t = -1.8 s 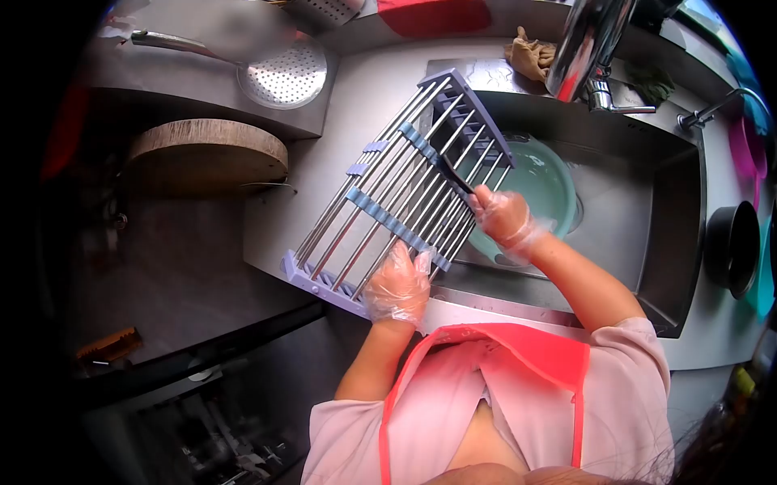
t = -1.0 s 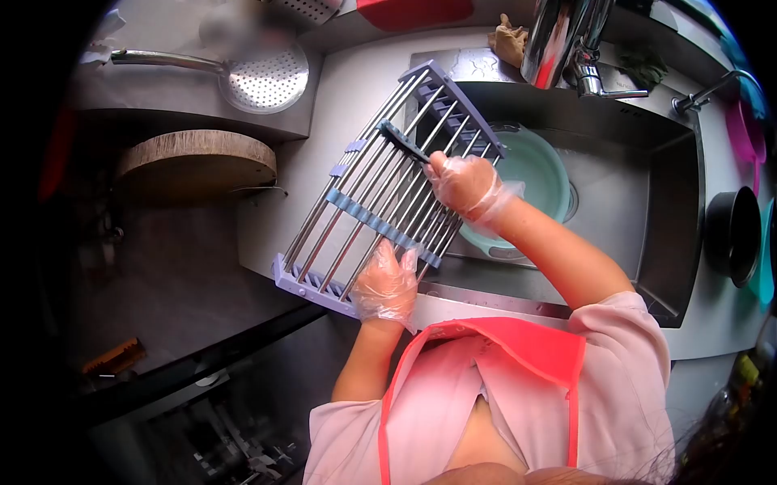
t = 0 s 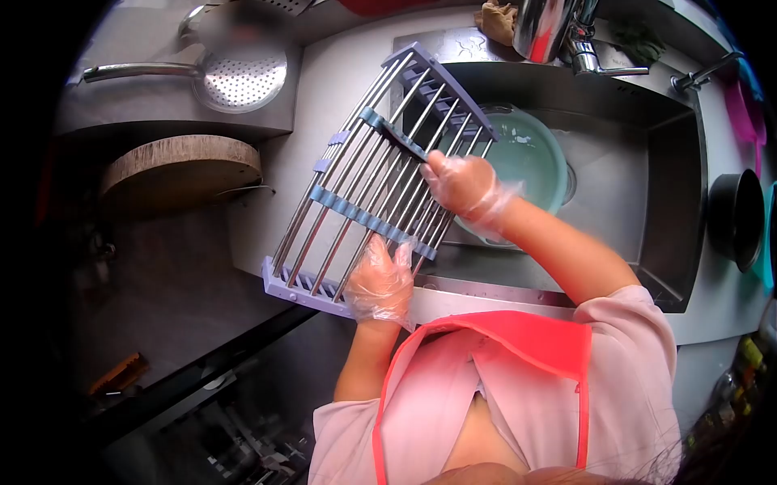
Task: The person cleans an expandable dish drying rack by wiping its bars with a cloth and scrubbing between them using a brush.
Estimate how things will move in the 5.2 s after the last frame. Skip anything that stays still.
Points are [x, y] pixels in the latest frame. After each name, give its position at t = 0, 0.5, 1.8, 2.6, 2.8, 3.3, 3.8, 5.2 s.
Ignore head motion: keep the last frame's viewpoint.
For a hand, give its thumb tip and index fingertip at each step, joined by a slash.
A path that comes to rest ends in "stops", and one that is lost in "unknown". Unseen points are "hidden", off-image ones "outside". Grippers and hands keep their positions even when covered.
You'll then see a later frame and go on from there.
black cleaning brush: [426, 158] [436, 171] [511, 178] [453, 181] [479, 201] [487, 205] [467, 191] [455, 173]
right hand: [423, 169]/[436, 171] [436, 178]/[446, 181] [509, 198]/[518, 198] [458, 189]/[469, 191] [482, 209]/[494, 211] [484, 211]/[494, 211] [467, 198]/[479, 198] [456, 182]/[469, 182]

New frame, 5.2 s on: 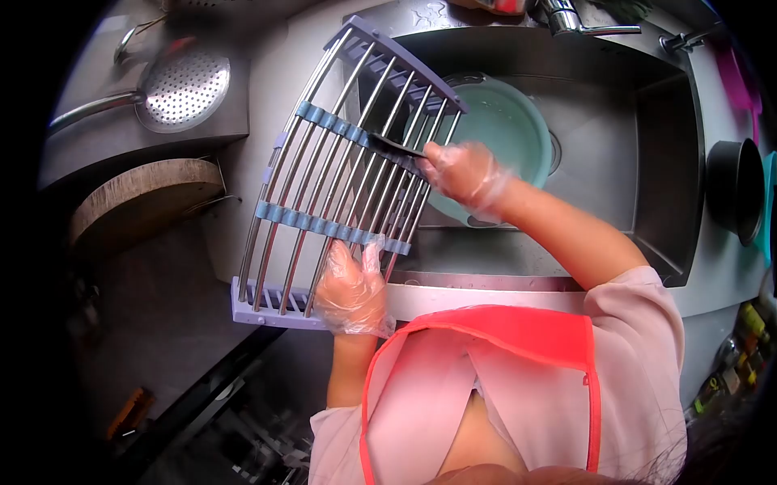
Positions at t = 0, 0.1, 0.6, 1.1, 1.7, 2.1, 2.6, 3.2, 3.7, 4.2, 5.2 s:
black cleaning brush: [420, 155] [409, 146] [419, 153] [385, 141] [442, 177] [436, 215] [453, 192] [498, 149] [447, 186] [440, 180] [385, 137]
right hand: [422, 164]/[437, 163] [412, 158]/[427, 156] [413, 159]/[427, 156] [397, 155]/[412, 152] [444, 186]/[458, 183] [445, 214]/[455, 209] [452, 204]/[461, 202] [506, 165]/[512, 165] [459, 198]/[470, 198] [453, 190]/[462, 190] [401, 157]/[415, 156]

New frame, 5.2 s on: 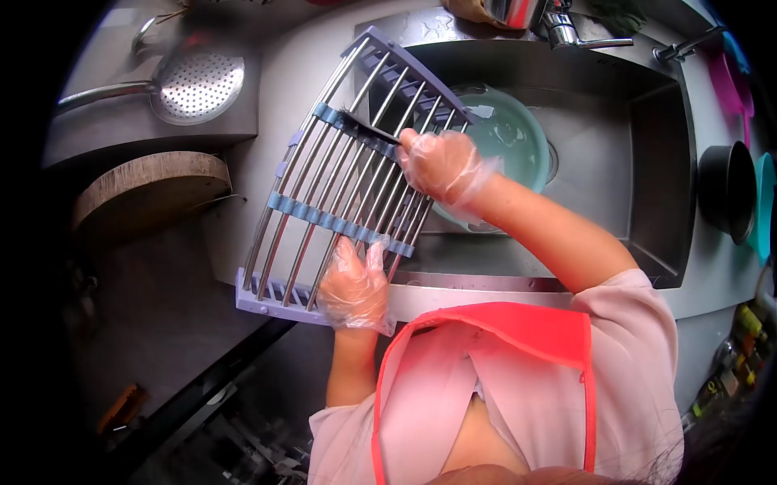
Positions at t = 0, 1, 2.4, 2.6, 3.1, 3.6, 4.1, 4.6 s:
expandable dish rack with steel bars and purple ends: [350, 179] [346, 182] [339, 188] [307, 161] [355, 132] [375, 129] stops
black cleaning brush: [396, 141] [367, 133] [477, 127] [496, 144] [497, 141] [428, 172] [450, 172] [452, 176]
left hand: [379, 244]/[350, 236] [378, 251]/[349, 245] [276, 238]/[270, 212] [277, 247]/[268, 226] [364, 207]/[339, 200] [398, 197]/[379, 191] [398, 196]/[389, 196] [415, 190]/[411, 189]
right hand: [410, 161]/[423, 160] [379, 147]/[394, 144] [454, 121]/[453, 143] [480, 135]/[483, 149] [487, 147]/[492, 161] [436, 177]/[441, 188] [451, 173]/[451, 190] [443, 152]/[445, 179]

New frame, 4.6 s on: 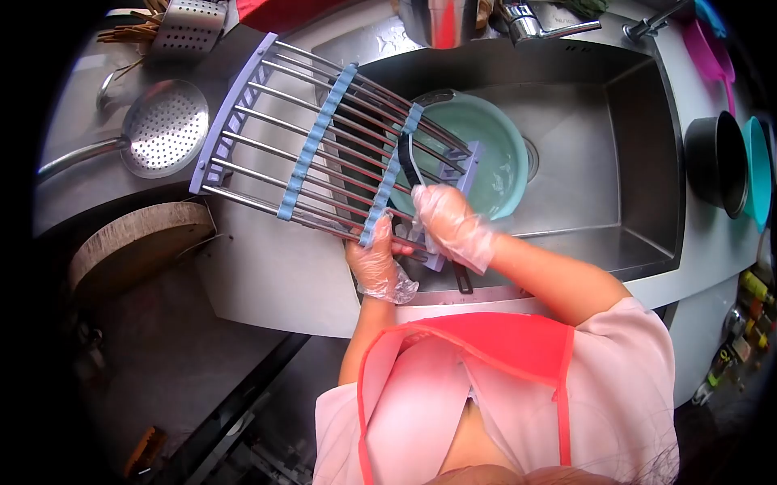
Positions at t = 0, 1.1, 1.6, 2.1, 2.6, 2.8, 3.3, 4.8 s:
expandable dish rack with steel bars and purple ends: [342, 154] [342, 147] [339, 147] [343, 143] [342, 137] [344, 134] [345, 135] [343, 147]
black cleaning brush: [422, 198] [430, 181] [423, 201] [426, 222] [435, 221] [433, 202] [435, 185] [419, 200]
left hand: [386, 216]/[384, 215] [406, 214]/[397, 211] [408, 215]/[409, 219] [411, 222]/[400, 215] [418, 218]/[409, 214] [417, 216]/[409, 213] [419, 218]/[413, 219] [394, 231]/[381, 223]
right hand: [410, 174]/[417, 201] [415, 208]/[421, 211] [418, 211]/[425, 230] [421, 224]/[433, 245] [431, 218]/[439, 240] [424, 206]/[437, 231] [427, 210]/[433, 223] [427, 218]/[425, 221]

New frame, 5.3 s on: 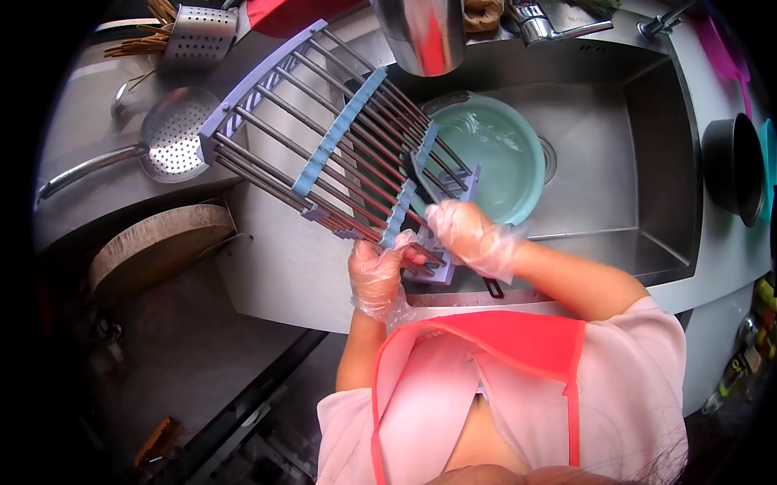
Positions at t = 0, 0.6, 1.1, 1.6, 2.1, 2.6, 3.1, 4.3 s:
expandable dish rack with steel bars and purple ends: [352, 152] [355, 153] [356, 146] [356, 145] [355, 149] [353, 153] [352, 154] [413, 155]
black cleaning brush: [436, 206] [490, 170] [420, 214] [418, 200] [438, 162] [474, 163] [462, 165] [492, 153]
left hand: [405, 236]/[392, 228] [402, 238]/[388, 228] [414, 229]/[403, 222] [413, 228]/[402, 218] [412, 232]/[401, 221] [398, 234]/[385, 227] [384, 239]/[370, 231] [441, 240]/[418, 230]
right hand: [432, 203]/[438, 214] [481, 169]/[488, 177] [433, 232]/[439, 233] [429, 216]/[436, 219] [439, 192]/[442, 192] [467, 167]/[469, 171] [467, 160]/[479, 171] [502, 171]/[517, 176]

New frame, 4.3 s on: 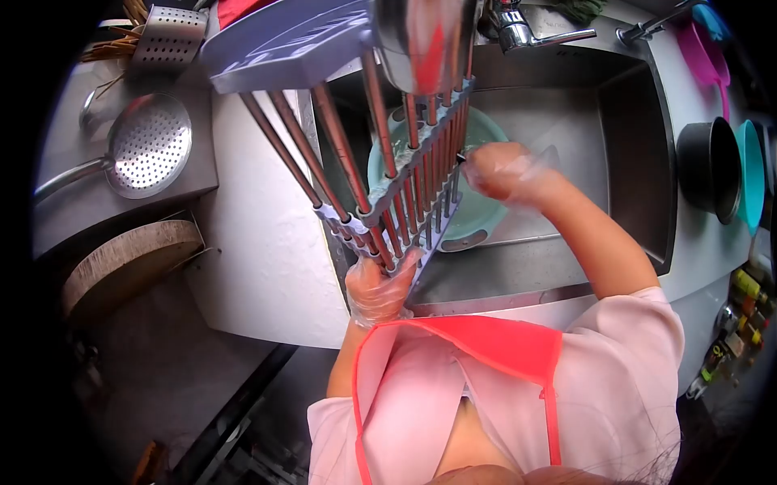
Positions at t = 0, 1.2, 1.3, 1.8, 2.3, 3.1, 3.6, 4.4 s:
expandable dish rack with steel bars and purple ends: [382, 164] [347, 162] [354, 159] [364, 165] [371, 165] [366, 155] [370, 170] [360, 171]
black cleaning brush: [463, 159] [461, 148] [483, 153] [495, 160] [505, 167] [500, 173] [497, 176] [460, 174]
left hand: [413, 251]/[389, 241] [390, 259]/[371, 259] [387, 257]/[368, 258] [397, 254]/[374, 259] stops
right hand: [474, 178]/[488, 182] [483, 156]/[480, 154] [492, 156]/[491, 157] [471, 154]/[473, 156] [514, 172]/[518, 175] [481, 165]/[481, 165] [503, 182]/[506, 183] [481, 186]/[485, 185]

